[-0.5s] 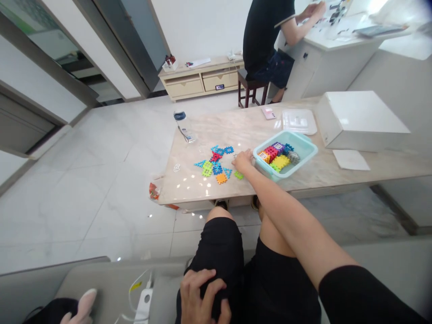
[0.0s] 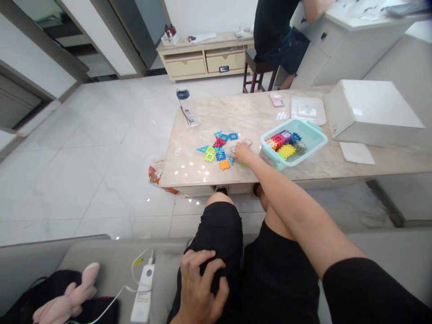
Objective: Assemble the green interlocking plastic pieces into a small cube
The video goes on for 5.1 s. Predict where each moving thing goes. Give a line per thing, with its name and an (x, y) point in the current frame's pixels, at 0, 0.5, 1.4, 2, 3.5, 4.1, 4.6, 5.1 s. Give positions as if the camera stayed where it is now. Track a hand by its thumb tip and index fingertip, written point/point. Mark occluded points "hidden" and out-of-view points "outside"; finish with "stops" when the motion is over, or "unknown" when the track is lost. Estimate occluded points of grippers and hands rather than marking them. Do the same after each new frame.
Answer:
gray interlocking plastic pieces: (239, 146) (237, 148) (232, 150) (222, 150) (228, 171) (226, 172) (256, 162) (282, 154)
left hand: (216, 272)/(223, 267) (204, 268)/(206, 258) (204, 271)/(208, 262) (196, 216)/(195, 208) (236, 177)/(237, 168) (239, 173)/(236, 168) (238, 172)/(234, 172) (235, 177)/(235, 179)

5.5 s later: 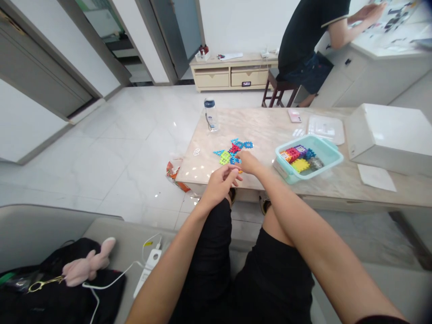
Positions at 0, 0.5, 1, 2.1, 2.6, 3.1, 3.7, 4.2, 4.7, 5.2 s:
green interlocking plastic pieces: (225, 157) (223, 159) hidden (256, 170) (241, 171) (242, 171) (244, 168) (242, 169) stops
left hand: (240, 173)/(240, 174) (204, 167)/(207, 170) (209, 171)/(211, 172) (249, 170)/(247, 171) (239, 168)/(234, 173) (241, 171)/(232, 173) (239, 172)/(232, 170) (236, 170)/(233, 169) (242, 175)/(237, 171) (240, 176)/(236, 169)
right hand: (237, 162)/(236, 159) (223, 163)/(224, 154) unknown

